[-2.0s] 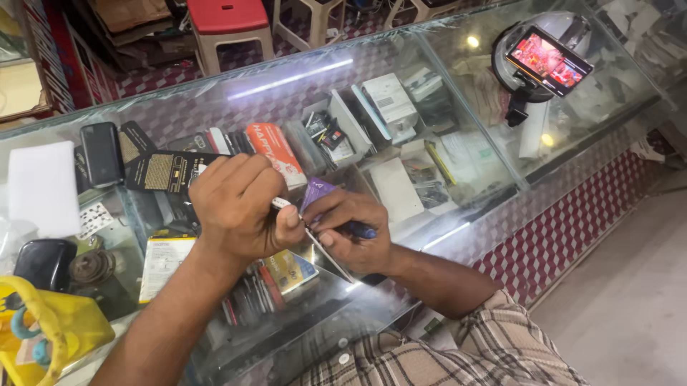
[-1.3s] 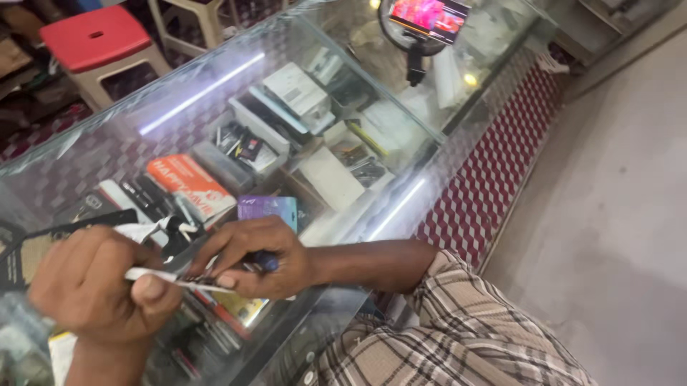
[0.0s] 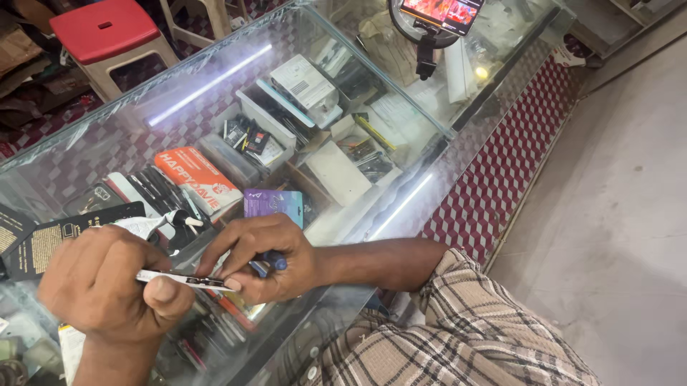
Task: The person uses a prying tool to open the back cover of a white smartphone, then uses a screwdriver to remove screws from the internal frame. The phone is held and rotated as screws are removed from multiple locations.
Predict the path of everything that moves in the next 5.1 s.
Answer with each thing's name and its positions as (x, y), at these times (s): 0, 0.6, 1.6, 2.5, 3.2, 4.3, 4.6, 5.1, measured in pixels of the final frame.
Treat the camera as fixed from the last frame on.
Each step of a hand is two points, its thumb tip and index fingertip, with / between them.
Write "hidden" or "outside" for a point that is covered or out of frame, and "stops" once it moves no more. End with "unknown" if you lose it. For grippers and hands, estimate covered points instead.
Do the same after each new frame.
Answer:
white smartphone with exposed battery: (189, 281) (197, 272) (223, 207) (243, 214) (247, 215) (241, 217) stops
blue-handled screwdriver: (268, 263) (271, 252) (285, 182) (269, 243) (261, 251) (256, 258) (254, 260) (250, 263)
left hand: (163, 263)/(149, 272) (190, 250)/(144, 259) (205, 224)/(177, 215) (216, 253)/(196, 245) (216, 256)/(198, 247) (209, 249)/(194, 246) (211, 253)/(196, 245) (209, 254)/(194, 245)
right hand: (233, 286)/(227, 277) (235, 279)/(234, 265) (282, 189)/(259, 181) (236, 231)/(227, 233) (257, 233)/(229, 232) (245, 234)/(223, 233) stops

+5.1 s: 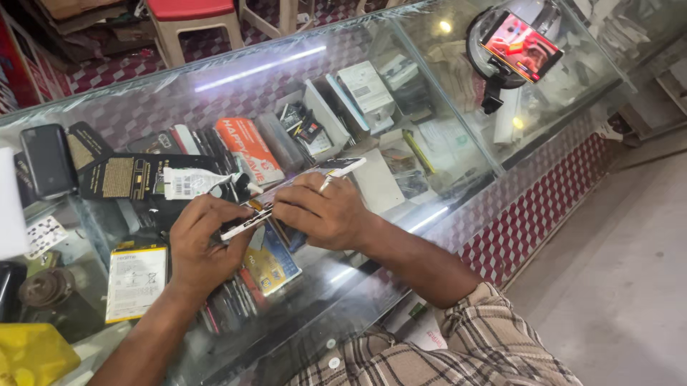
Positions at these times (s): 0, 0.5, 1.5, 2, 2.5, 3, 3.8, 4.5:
blue-handled screwdriver: (292, 239) (288, 241) (290, 245) (289, 245) (289, 245) (290, 245) (320, 231) (318, 231)
left hand: (253, 222)/(245, 209) (245, 223)/(232, 215) (245, 226)/(234, 217) (244, 225)/(230, 219) (247, 225)/(232, 216) (251, 224)/(238, 216) (264, 226)/(254, 208) (266, 225)/(253, 221)
right hand: (291, 214)/(277, 206) (283, 220)/(267, 210) (282, 221)/(269, 213) (279, 222)/(267, 213) (279, 222)/(267, 213) (286, 221)/(269, 211) (299, 208)/(289, 205) (301, 207)/(288, 204)

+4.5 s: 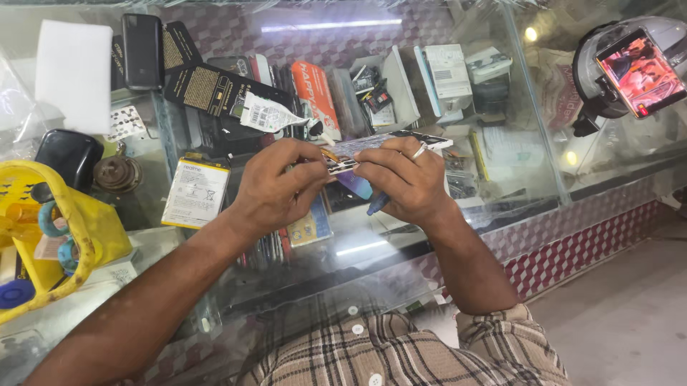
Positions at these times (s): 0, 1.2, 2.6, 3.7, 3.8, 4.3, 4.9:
white smartphone with exposed battery: (376, 153) (381, 164) (379, 162) (379, 154) (378, 155) (361, 155) (349, 166)
blue-handled screwdriver: (379, 200) (379, 205) (364, 198) (378, 190) (378, 190) (370, 198) (360, 209)
left hand: (329, 179)/(322, 170) (318, 180)/(322, 176) (325, 175)/(322, 165) (319, 168)/(318, 154) (318, 168)/(317, 155) (310, 184)/(318, 134) (315, 220)/(319, 122)
right hand: (367, 172)/(360, 165) (367, 177)/(361, 164) (372, 186)/(355, 159) (355, 158)/(360, 150) (354, 159)/(360, 148) (348, 184)/(351, 171) (342, 200)/(345, 189)

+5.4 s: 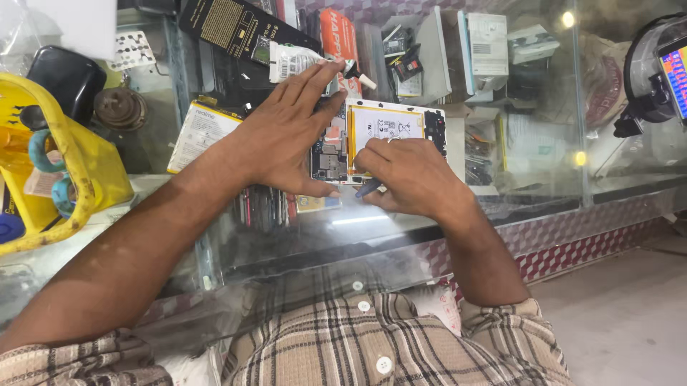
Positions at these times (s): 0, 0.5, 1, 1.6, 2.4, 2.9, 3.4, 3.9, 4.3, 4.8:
white smartphone with exposed battery: (376, 143) (375, 143) (375, 145) (374, 146) (374, 156) (376, 156) (369, 165) (346, 156) (349, 158) (352, 156)
blue-handled screwdriver: (370, 186) (397, 153) (434, 96) (427, 101) (419, 92) (423, 90) (402, 101) (379, 83) (378, 91) (400, 92)
left hand: (334, 195)/(337, 91) (330, 190)/(333, 90) (327, 197)/(334, 92) (352, 176)/(331, 96) (352, 184)/(356, 117) (352, 183)/(360, 114) (345, 183)/(356, 118) (325, 185)/(343, 113) (336, 185)/(354, 117) (343, 179)/(352, 116)
right hand: (366, 200)/(366, 168) (368, 175)/(390, 138) (434, 98)/(427, 89) (414, 103)/(431, 82) (407, 87)/(445, 63) (407, 83)/(448, 58) (387, 97)/(404, 71) (354, 104)/(387, 65) (366, 106)/(383, 67) (374, 107)/(417, 67)

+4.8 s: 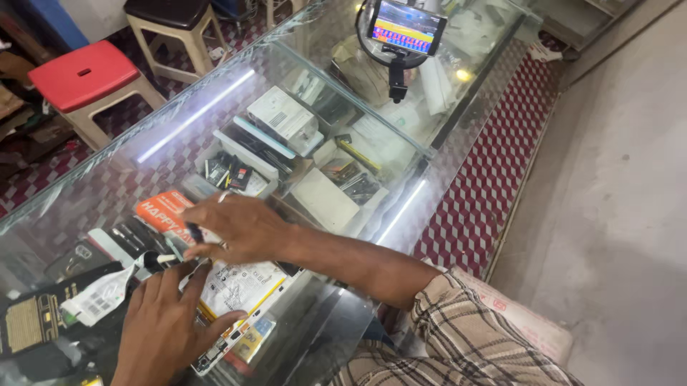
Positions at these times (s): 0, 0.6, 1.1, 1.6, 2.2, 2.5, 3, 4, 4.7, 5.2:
white smartphone with exposed battery: (228, 293) (228, 292) (225, 280) (232, 279) (229, 281) (237, 271) stops
blue-handled screwdriver: (196, 236) (194, 228) (199, 207) (173, 221) (188, 221) (200, 215) (208, 195) (207, 221) (213, 211) (211, 211)
left hand: (236, 316)/(201, 266) (241, 311)/(205, 261) (253, 301)/(205, 245) (253, 306)/(196, 249) (259, 303)/(213, 262) (245, 285)/(205, 246) (246, 285)/(207, 249) (247, 286)/(208, 246) (246, 288)/(208, 247) (246, 287)/(209, 252)
right hand: (192, 260)/(185, 216) (192, 252)/(185, 207) (181, 229)/(167, 184) (160, 230)/(143, 188) (159, 234)/(142, 184) (171, 233)/(169, 175) (188, 202)/(188, 152) (190, 228)/(190, 187) (204, 223)/(197, 186) (201, 223)/(198, 186)

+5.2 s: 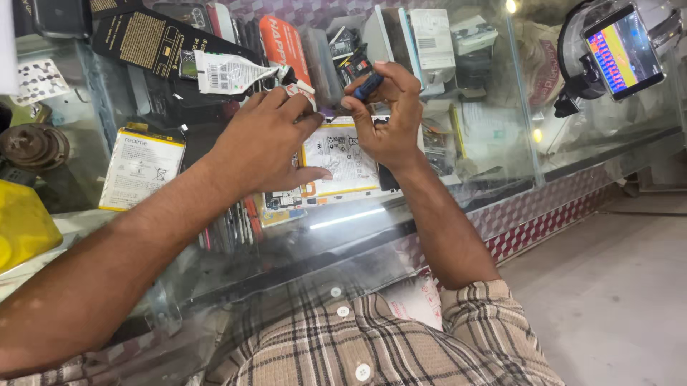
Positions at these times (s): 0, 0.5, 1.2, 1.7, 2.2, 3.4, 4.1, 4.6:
blue-handled screwdriver: (362, 90) (354, 89) (388, 83) (357, 90) (372, 83) (385, 82) (388, 83) (383, 85)
left hand: (321, 179)/(312, 123) (302, 135)/(317, 117) (311, 132)/(325, 115) (285, 117)/(323, 97) (287, 126)/(324, 109) (295, 121)/(317, 109) (291, 124)/(318, 114) (295, 124)/(320, 117)
right hand: (340, 93)/(377, 56) (330, 97)/(367, 53) (367, 83)/(414, 45) (338, 94)/(371, 50) (350, 79)/(393, 36) (370, 85)/(399, 43) (372, 83)/(401, 40) (360, 93)/(393, 48)

